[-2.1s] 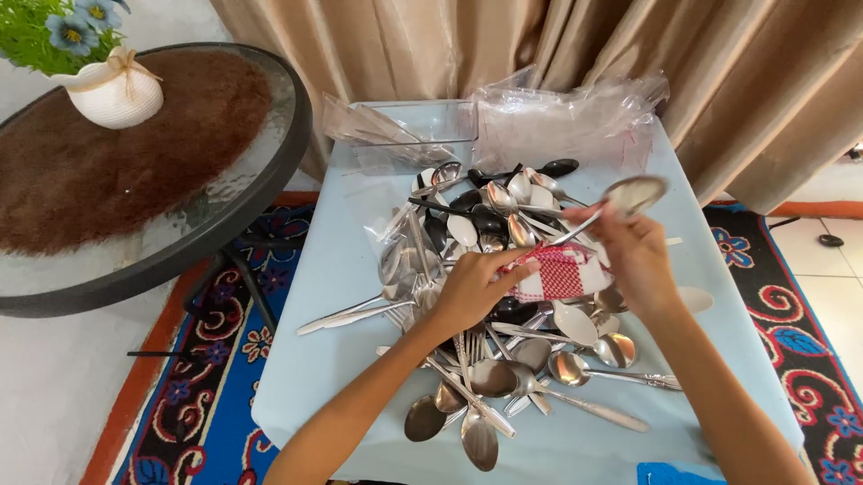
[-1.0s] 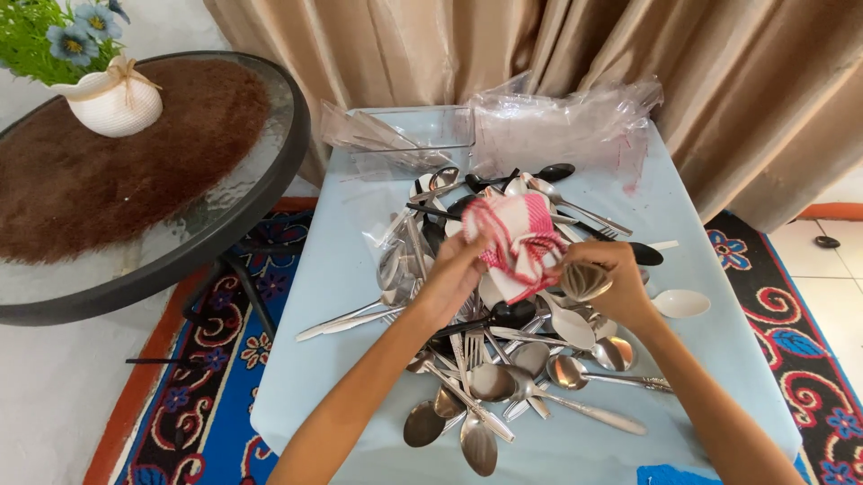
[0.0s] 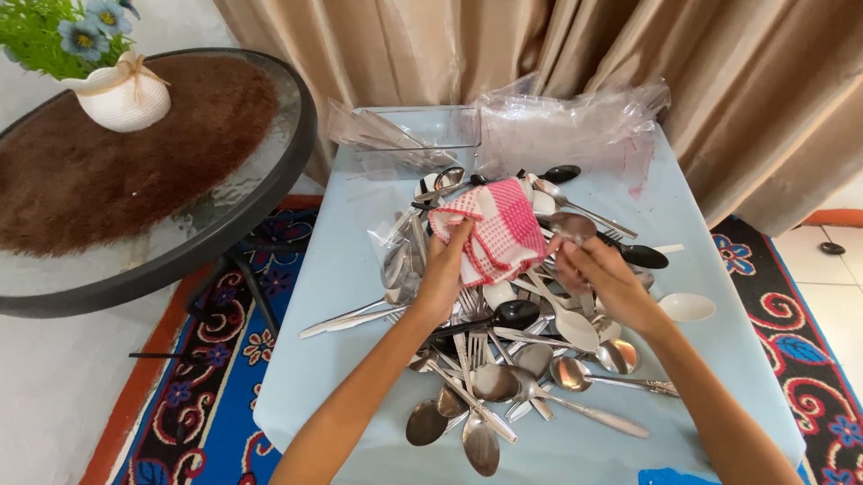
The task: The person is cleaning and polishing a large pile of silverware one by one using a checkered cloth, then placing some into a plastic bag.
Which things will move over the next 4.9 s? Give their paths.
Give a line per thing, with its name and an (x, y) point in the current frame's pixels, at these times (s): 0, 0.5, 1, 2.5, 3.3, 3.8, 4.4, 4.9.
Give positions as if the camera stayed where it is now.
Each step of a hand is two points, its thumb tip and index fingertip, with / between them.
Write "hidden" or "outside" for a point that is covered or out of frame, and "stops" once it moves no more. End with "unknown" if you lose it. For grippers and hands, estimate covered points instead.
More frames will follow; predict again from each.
red and white checkered cloth: (494, 232) (498, 245) (545, 255) (517, 250) (511, 240) (487, 239) (457, 230) (500, 247)
metal spoon: (576, 248) (558, 252) (565, 278) (545, 253) (542, 249) (551, 251) (557, 228) (543, 252)
left hand: (471, 221)/(467, 223) (482, 245)/(479, 206) (533, 289)/(558, 262) (516, 266)/(532, 233) (506, 246)/(513, 236) (491, 238)/(491, 223) (469, 218)/(458, 197) (503, 245)/(508, 229)
right hand: (571, 246)/(561, 267) (554, 252)/(551, 271) (552, 267)/(556, 287) (540, 273)/(527, 275) (544, 267)/(534, 279) (549, 271)/(541, 269) (567, 238)/(568, 258) (549, 254)/(555, 258)

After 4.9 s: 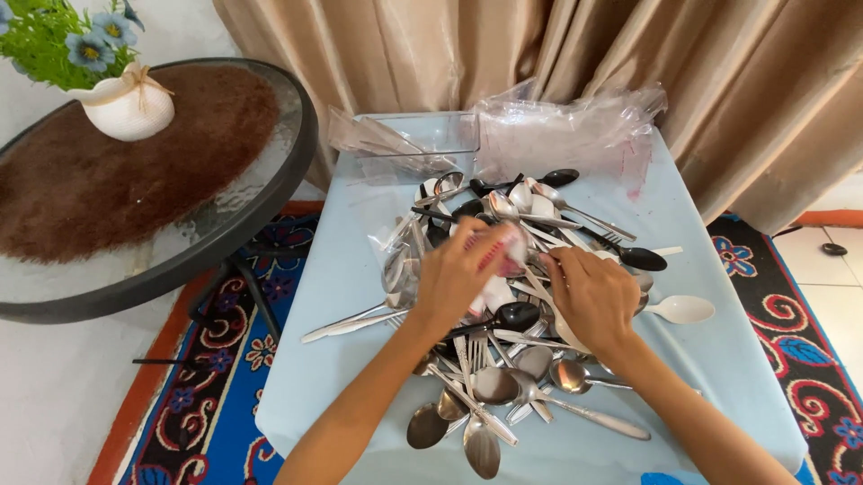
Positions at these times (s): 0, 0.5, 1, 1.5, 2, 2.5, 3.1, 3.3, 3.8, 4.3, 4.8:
red and white checkered cloth: (499, 251) (514, 262) (504, 251) (488, 237) (491, 237) (496, 246) (494, 239) (476, 230) (467, 227) (488, 235) (506, 277)
metal spoon: (542, 256) (548, 261) (552, 239) (526, 265) (526, 264) (528, 267) (523, 267) (525, 262) (525, 259) (524, 264) (550, 247)
left hand: (502, 249)/(507, 233) (521, 266)/(527, 247) (511, 258)/(507, 239) (489, 237)/(487, 227) (492, 239)/(492, 234) (491, 250)/(494, 244) (490, 245)/(492, 238) (476, 229)/(475, 222) (464, 226)/(461, 223) (488, 240)/(486, 230) (526, 289)/(510, 235)
right hand: (548, 257)/(554, 262) (550, 258)/(553, 263) (562, 254)/(543, 270) (523, 280)/(531, 303) (526, 278)/(535, 299) (530, 277)/(534, 298) (520, 281)/(529, 299) (529, 274)/(531, 297) (529, 274)/(530, 294) (527, 278)/(528, 298) (529, 280)/(529, 261)

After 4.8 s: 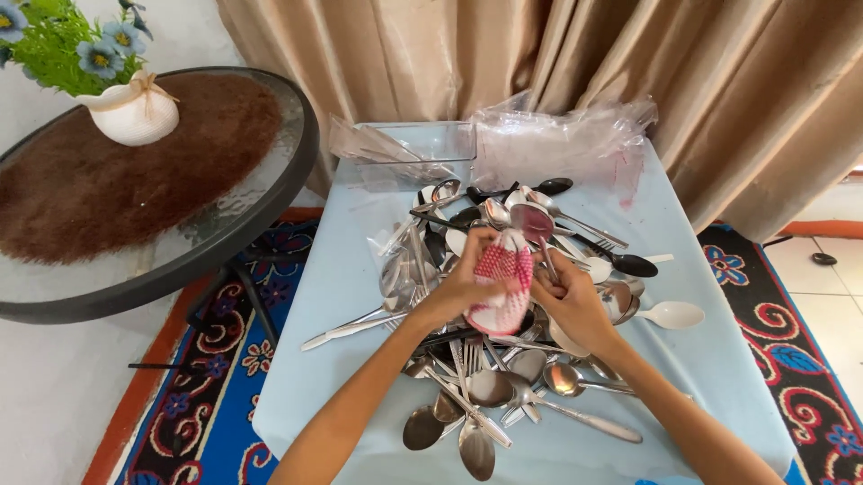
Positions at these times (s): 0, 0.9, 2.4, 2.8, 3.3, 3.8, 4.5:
red and white checkered cloth: (502, 280) (515, 271) (488, 264) (510, 307) (518, 313) stops
metal spoon: (545, 252) (595, 224) (488, 268) (521, 275) (534, 280) (559, 271) (558, 269)
left hand: (521, 291)/(505, 239) (504, 275)/(493, 240) (495, 250)/(489, 247) (523, 289)/(520, 286) (533, 299)/(528, 299) (531, 302)/(531, 293) (535, 309)/(536, 286)
right hand: (525, 283)/(524, 265) (577, 248)/(574, 249) (554, 255)/(542, 256) (541, 261)/(545, 264) (538, 265)/(548, 270) (606, 225)/(607, 248) (601, 229)/(596, 243)

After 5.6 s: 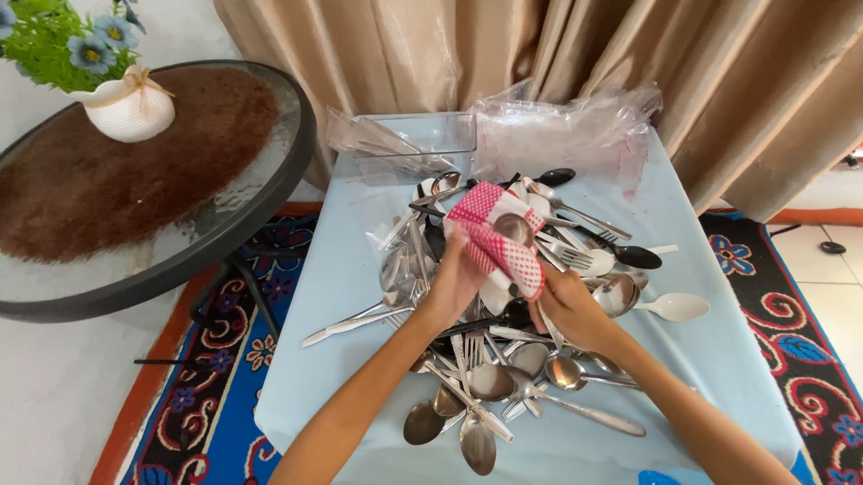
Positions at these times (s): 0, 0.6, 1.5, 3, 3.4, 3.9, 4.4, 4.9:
red and white checkered cloth: (495, 240) (497, 265) (505, 249) (486, 244) (487, 248) (481, 229) (503, 246) (494, 256)
metal spoon: (529, 267) (522, 273) (534, 261) (527, 263) (524, 259) (531, 235) (538, 255) (531, 264)
left hand: (455, 224)/(487, 216) (515, 262)/(499, 232) (490, 248)/(502, 243) (496, 238)/(474, 216) (490, 236)/(475, 221) (476, 246)/(474, 227) (496, 253)/(499, 240) (500, 248)/(482, 228)
right hand: (530, 284)/(522, 294) (522, 289)/(524, 293) (537, 260)/(549, 267) (524, 289)/(529, 293) (529, 282)/(522, 272) (558, 256)/(557, 262) (561, 257)/(550, 261) (532, 282)/(534, 289)

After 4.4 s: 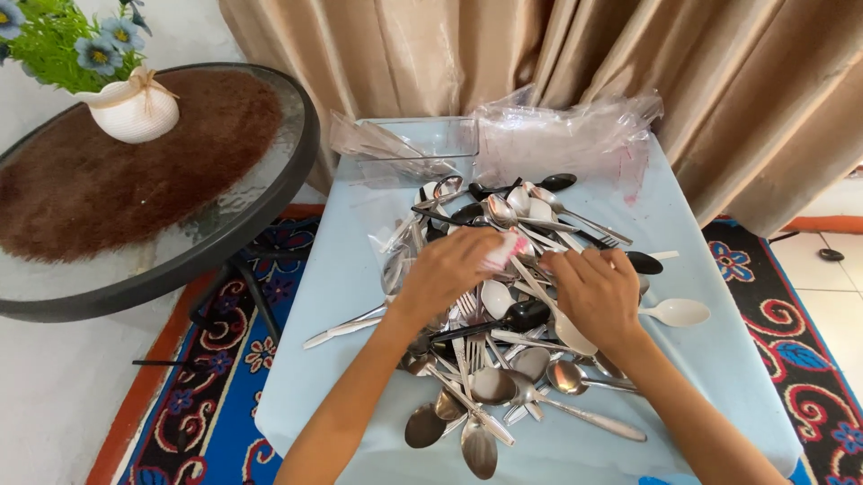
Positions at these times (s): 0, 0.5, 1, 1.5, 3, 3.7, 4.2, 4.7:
red and white checkered cloth: (503, 251) (495, 261) (466, 238) (511, 259) (488, 246) (483, 247) (497, 283) (521, 305)
metal spoon: (538, 260) (531, 269) (516, 263) (536, 264) (529, 264) (538, 234) (503, 262) (521, 274)
left hand: (496, 258)/(500, 245) (500, 253)/(483, 233) (476, 238)/(458, 220) (493, 261)/(504, 251) (490, 255)/(499, 244) (471, 236)/(460, 204) (487, 248)/(484, 232) (520, 261)/(519, 252)
right hand: (561, 263)/(550, 266) (532, 287)/(534, 294) (530, 278)/(534, 283) (559, 266)/(549, 266) (544, 269)/(540, 275) (554, 265)/(543, 272) (552, 263)/(525, 298) (548, 268)/(512, 274)

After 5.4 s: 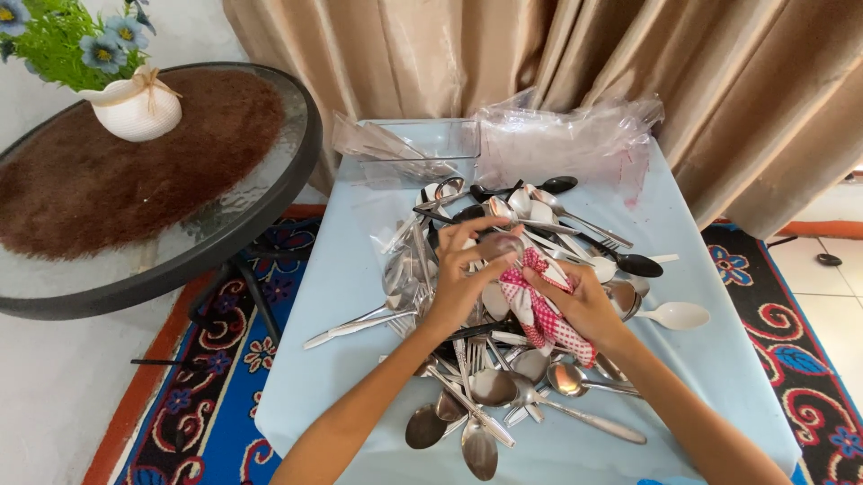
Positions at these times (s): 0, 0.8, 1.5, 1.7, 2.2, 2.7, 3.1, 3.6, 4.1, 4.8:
red and white checkered cloth: (542, 304) (547, 309) (559, 300) (560, 293) (582, 236) (558, 251) (556, 248) (592, 247) (588, 242) (615, 237)
metal spoon: (519, 264) (520, 266) (492, 227) (497, 246) (538, 250) (549, 272) (550, 259) (538, 259) (537, 275) (552, 270)
left hand: (512, 258)/(513, 252) (511, 261)/(512, 259) (490, 244)/(499, 242) (467, 224)/(489, 226) (525, 279)/(535, 283) (538, 300)/(544, 295) (535, 294)/(548, 290) (520, 273)/(505, 272) (528, 284)/(507, 287) (533, 287)/(521, 297)
right hand: (521, 276)/(521, 295) (520, 289)/(519, 294) (535, 271)/(532, 278) (547, 263)/(547, 270) (638, 225)/(585, 201) (573, 256)/(588, 213) (604, 232)/(569, 202) (564, 246)/(589, 235) (587, 254)/(570, 251) (597, 232)/(617, 219)

